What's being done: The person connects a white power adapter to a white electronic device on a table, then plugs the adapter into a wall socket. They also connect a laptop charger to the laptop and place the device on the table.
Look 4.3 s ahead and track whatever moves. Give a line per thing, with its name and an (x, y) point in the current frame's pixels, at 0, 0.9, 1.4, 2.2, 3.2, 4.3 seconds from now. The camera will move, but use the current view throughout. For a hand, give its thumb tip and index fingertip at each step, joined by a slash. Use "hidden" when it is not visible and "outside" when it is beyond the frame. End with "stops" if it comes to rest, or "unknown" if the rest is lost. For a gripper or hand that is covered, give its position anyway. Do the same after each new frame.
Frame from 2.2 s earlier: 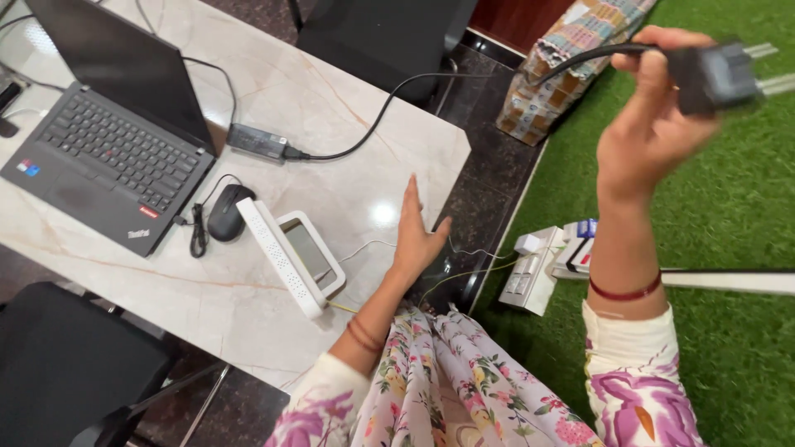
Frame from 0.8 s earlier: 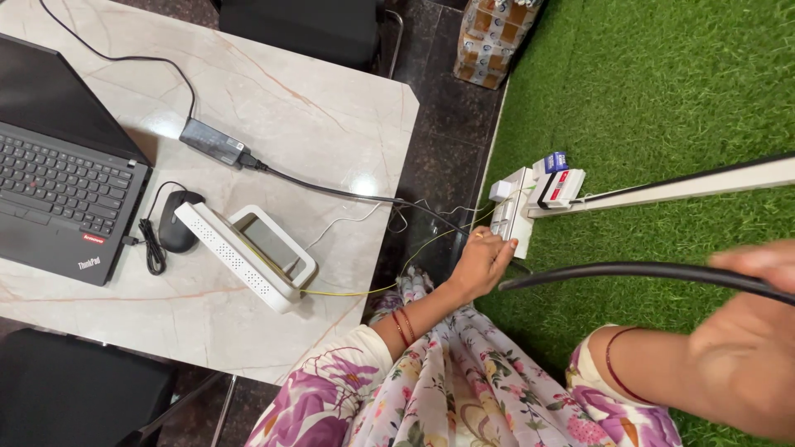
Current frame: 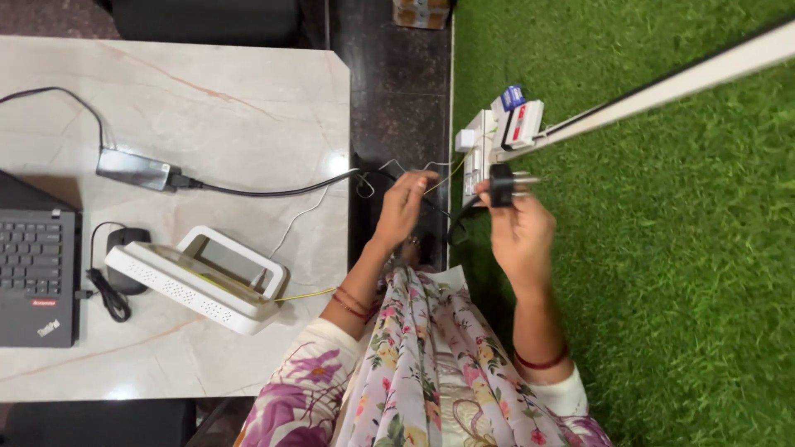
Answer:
black laptop charger plug with cord: (501, 185) (448, 192) (465, 181) (466, 169) stops
left hand: (426, 183)/(435, 179) (459, 204)/(453, 172) (473, 189)/(468, 168) (469, 175)/(467, 158) (470, 171)/(465, 155) (466, 164)/(465, 159)
right hand: (491, 198)/(486, 187) (460, 207)/(460, 202) (468, 197)/(468, 189) (462, 189)/(458, 182) (469, 184)/(463, 178) (470, 176)/(465, 172)

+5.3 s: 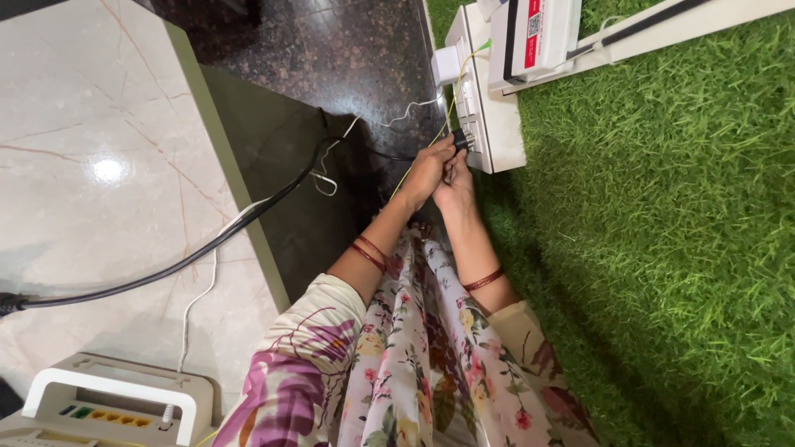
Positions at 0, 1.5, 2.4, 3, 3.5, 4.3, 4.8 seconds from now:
left hand: (450, 149)/(453, 137) (449, 146)/(453, 132) (450, 150)/(453, 127) (449, 149)/(454, 130) (454, 153)/(458, 128) (456, 158)/(456, 128) (457, 164)/(452, 126)
right hand: (466, 146)/(454, 145) (463, 133)/(451, 129) (464, 135)/(449, 128) (462, 130)/(451, 128) (470, 131)/(453, 125) (468, 135)/(452, 128) (456, 152)/(448, 147)

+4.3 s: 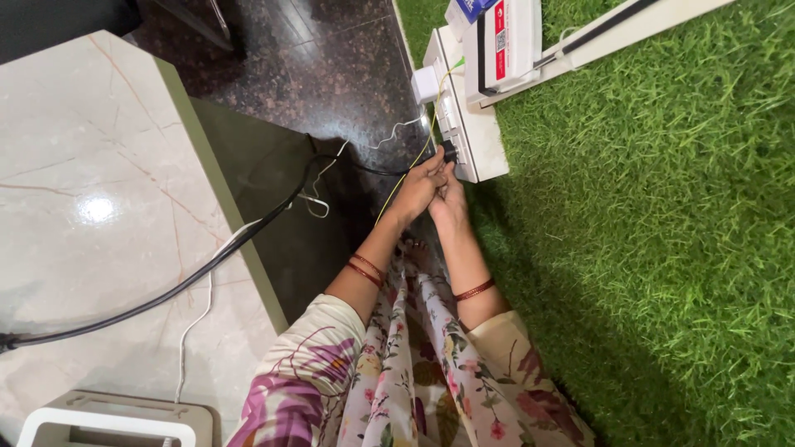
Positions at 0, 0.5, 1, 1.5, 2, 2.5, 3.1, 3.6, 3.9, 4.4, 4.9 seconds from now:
left hand: (443, 176)/(441, 149) (444, 182)/(437, 147) (397, 243)/(398, 174) (413, 233)/(436, 171) (413, 217)/(438, 160) (413, 211)/(437, 154) (431, 156)/(436, 145) (425, 170)/(437, 144) (428, 174)/(439, 144) stops
right hand: (453, 155)/(438, 149) (443, 171)/(435, 167) (439, 197)/(437, 167) (457, 196)/(447, 175) (451, 190)/(447, 172) (448, 188)/(446, 172) (442, 167)/(479, 159) (442, 156)/(481, 150) stops

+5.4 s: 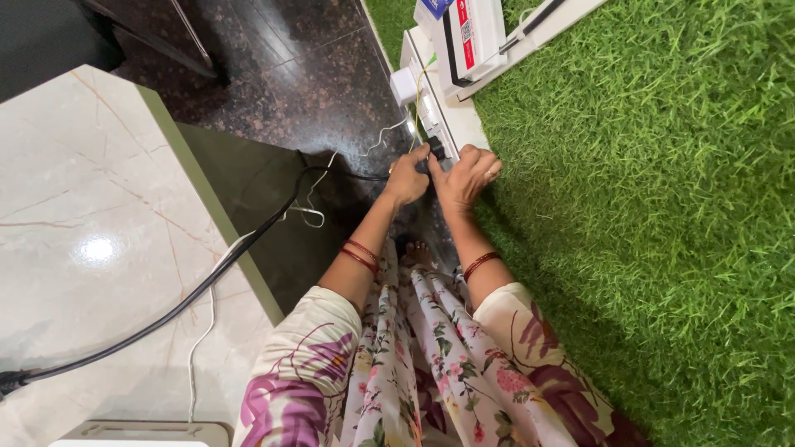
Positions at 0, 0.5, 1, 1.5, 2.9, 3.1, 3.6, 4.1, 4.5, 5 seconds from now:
black laptop charger plug with cord: (435, 148) (436, 148) (434, 156) (433, 158) (412, 207) stops
left hand: (421, 177)/(426, 145) (422, 179)/(427, 146) (420, 184)/(427, 152) (425, 197)/(431, 157) (332, 304)/(318, 240) (335, 313)/(321, 245) (351, 316)/(346, 243) (356, 308)/(350, 236) (358, 298)/(339, 228) (336, 308)/(302, 234)
right hand: (432, 157)/(464, 149) (433, 160)/(463, 152) (432, 167)/(463, 157) (435, 168)/(461, 158) (409, 214)/(417, 174) (425, 235)/(426, 172) (426, 247)/(421, 179) (414, 235)/(419, 177) (406, 217)/(417, 177) (431, 200)/(430, 164)

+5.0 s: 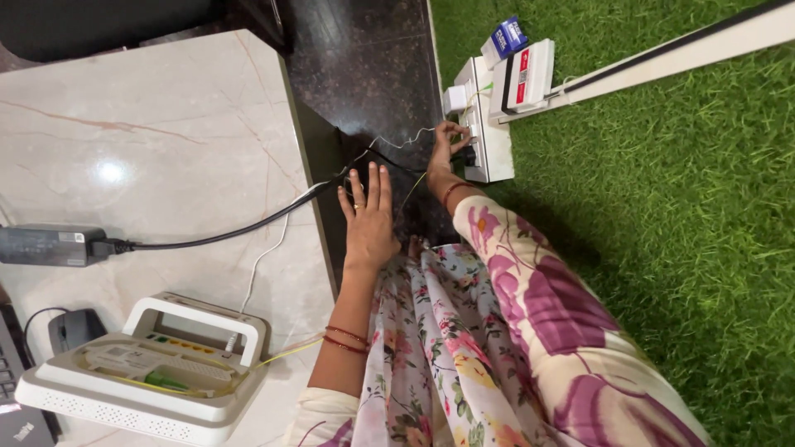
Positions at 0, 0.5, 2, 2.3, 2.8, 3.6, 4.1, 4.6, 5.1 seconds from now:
left hand: (396, 236)/(382, 168) (402, 238)/(394, 170) (398, 247)/(390, 184) (392, 243)/(392, 182) (408, 243)/(389, 180) (400, 241)/(394, 179) (408, 241)/(401, 179) (406, 245)/(396, 189) (406, 230)/(394, 175)
right hand: (468, 166)/(471, 134) (458, 163)/(453, 139) (465, 163)/(474, 136) (449, 173)/(470, 134) (484, 148)/(479, 122) (441, 167)/(443, 142) (421, 180)/(446, 130) (415, 184)/(440, 147) (440, 140)/(445, 121)

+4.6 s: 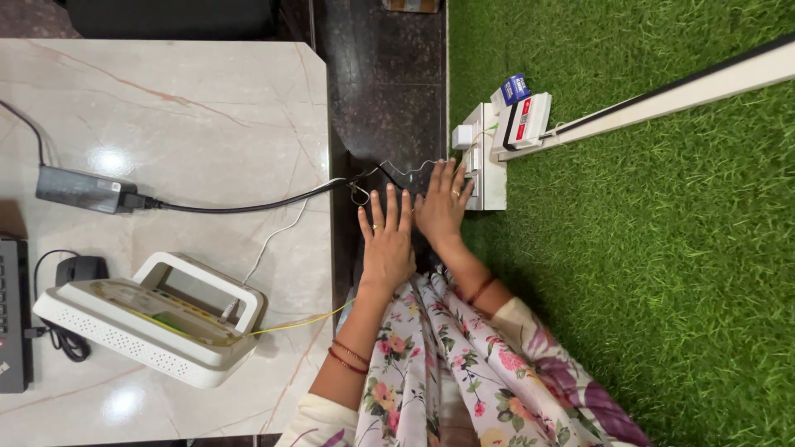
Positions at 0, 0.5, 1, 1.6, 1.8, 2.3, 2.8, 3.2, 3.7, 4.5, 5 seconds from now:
left hand: (406, 247)/(403, 193) (407, 234)/(402, 181) (420, 205)/(428, 156) (428, 189)/(440, 143) (427, 186)/(439, 140) (428, 189)/(440, 143) (441, 178)/(437, 149) (462, 168)/(444, 138) (459, 158)/(447, 132) (443, 133)/(420, 110) (441, 171)/(399, 132)
right hand: (417, 196)/(444, 164) (442, 161)/(448, 145) (448, 159)/(452, 147) (439, 142)/(445, 131) (444, 145)/(447, 134) (442, 141)/(444, 134) (452, 188)/(450, 170) (446, 184)/(443, 166) (450, 189)/(451, 190) (455, 139)/(458, 123) (425, 146)/(434, 125)

